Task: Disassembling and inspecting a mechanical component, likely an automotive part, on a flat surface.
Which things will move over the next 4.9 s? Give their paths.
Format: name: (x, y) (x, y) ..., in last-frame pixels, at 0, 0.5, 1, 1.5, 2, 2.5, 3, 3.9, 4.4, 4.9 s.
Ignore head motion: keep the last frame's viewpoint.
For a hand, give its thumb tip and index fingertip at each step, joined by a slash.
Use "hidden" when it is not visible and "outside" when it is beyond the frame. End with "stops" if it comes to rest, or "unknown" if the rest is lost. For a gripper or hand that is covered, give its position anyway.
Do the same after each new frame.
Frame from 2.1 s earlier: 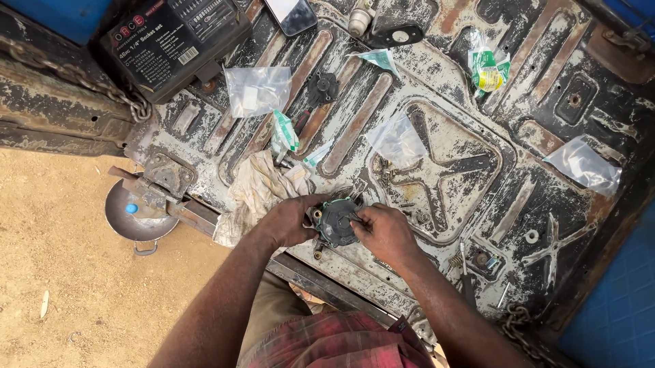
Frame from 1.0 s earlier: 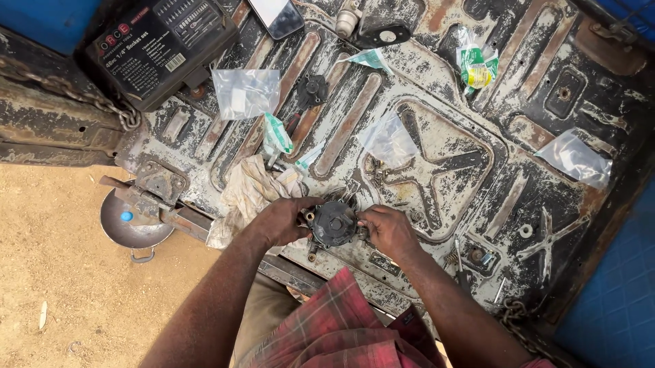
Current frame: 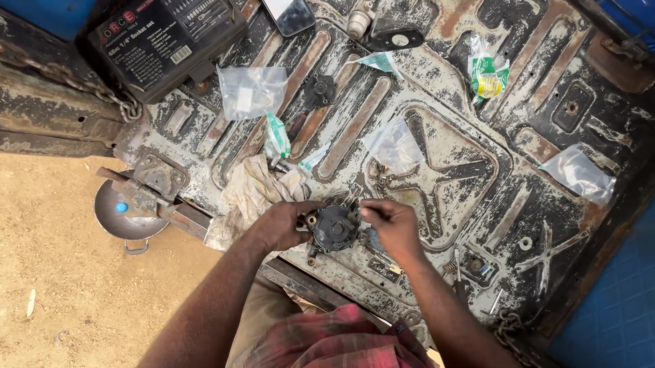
round black regulator assembly: (334, 227) (333, 228) (332, 227) (332, 227) (331, 227) (327, 225) (326, 224) (319, 220) stops
right hand: (365, 211)/(365, 202) (350, 211)/(347, 206) (345, 210)/(349, 208) (350, 214)/(343, 206) (338, 204)/(355, 208) (340, 206)/(339, 186) (339, 209)/(343, 186) (335, 207)/(338, 192) (341, 209)/(343, 190) (337, 209)/(338, 188)

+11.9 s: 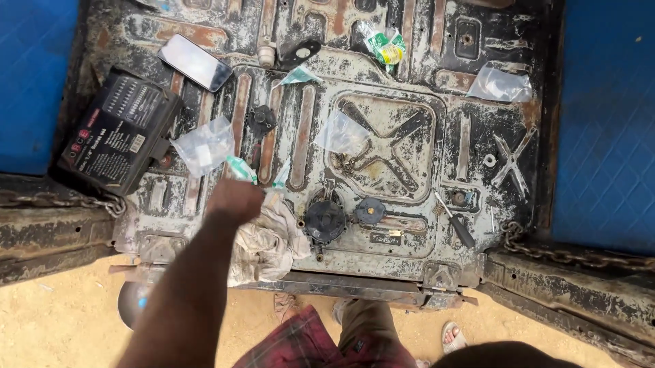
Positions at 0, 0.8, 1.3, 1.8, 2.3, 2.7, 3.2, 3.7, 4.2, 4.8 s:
round black regulator assembly: (324, 219) (332, 200) stops
left hand: (247, 188)/(244, 199) (344, 247)/(321, 194) (342, 243)/(317, 196) (340, 244)/(316, 198) (339, 243)/(316, 197) (341, 243)/(315, 199) stops
right hand: outside/(189, 362) (357, 175)/(355, 167) (360, 215)/(357, 208) (358, 210)/(353, 206) (361, 213)/(357, 207) (358, 218)/(354, 208) (346, 206)/(356, 210) (345, 207)/(356, 211) (348, 208)/(346, 197) (347, 207)/(348, 199)

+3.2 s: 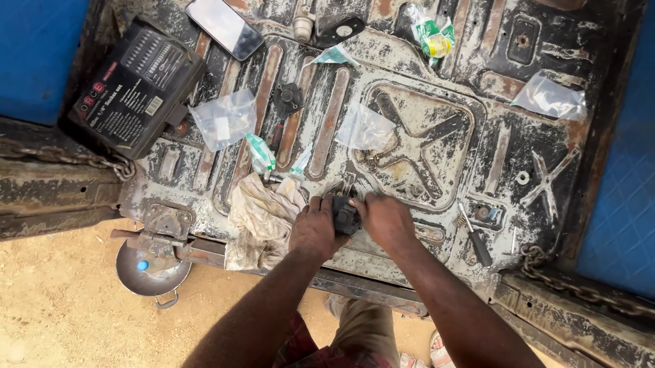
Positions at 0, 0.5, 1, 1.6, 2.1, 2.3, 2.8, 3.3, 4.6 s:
right hand: (356, 205)/(366, 211) (355, 207)/(366, 211) (358, 209)/(357, 196) (357, 207)/(359, 199) (354, 206)/(357, 200) (355, 207)/(358, 208) (352, 202)/(358, 208) (353, 209)/(353, 206) (353, 203)/(359, 211)

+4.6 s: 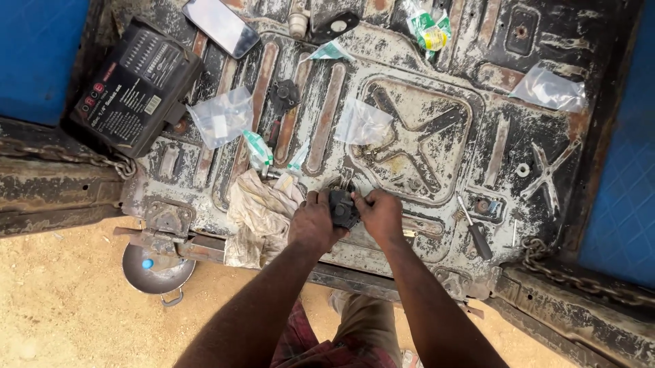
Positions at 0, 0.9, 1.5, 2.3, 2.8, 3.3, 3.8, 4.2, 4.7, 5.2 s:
right hand: (355, 199)/(361, 208) (383, 191)/(384, 191) (371, 220)/(369, 216) (368, 225)/(370, 221) (358, 222)/(367, 189) (358, 223)/(366, 189) (355, 219)/(366, 193) (352, 218)/(360, 191) (357, 221)/(363, 200) (351, 226)/(357, 192)

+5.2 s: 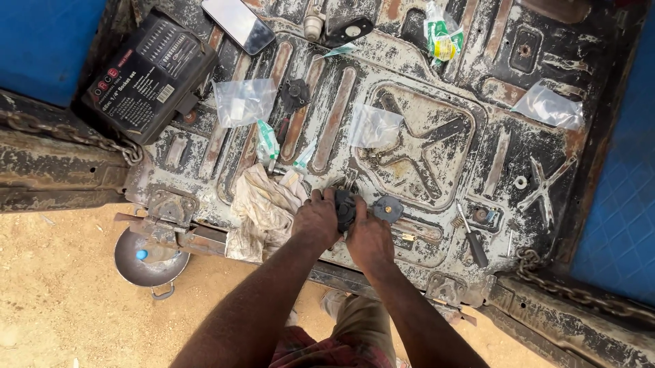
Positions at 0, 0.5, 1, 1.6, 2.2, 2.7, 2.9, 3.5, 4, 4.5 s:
round black regulator assembly: (345, 209) (344, 211) (345, 208) (346, 209) (344, 205) (345, 204) (344, 208) (333, 212) (329, 209) (347, 208)
left hand: (334, 239)/(325, 194) (336, 238)/(324, 194) (335, 238)/(324, 193) (335, 239)/(325, 195) (337, 239)/(322, 192) (350, 227)/(323, 189) (347, 227)/(325, 194) (346, 232)/(324, 195) (344, 232)/(324, 202) (335, 205)/(325, 210)
right hand: (352, 228)/(360, 195) (357, 232)/(362, 201) (355, 224)/(361, 195) (354, 227)/(360, 197) (367, 208)/(366, 189) (384, 169)/(388, 173) (355, 186)/(358, 183) (334, 197)/(331, 193) (322, 193)/(334, 189) (370, 158)/(370, 150)

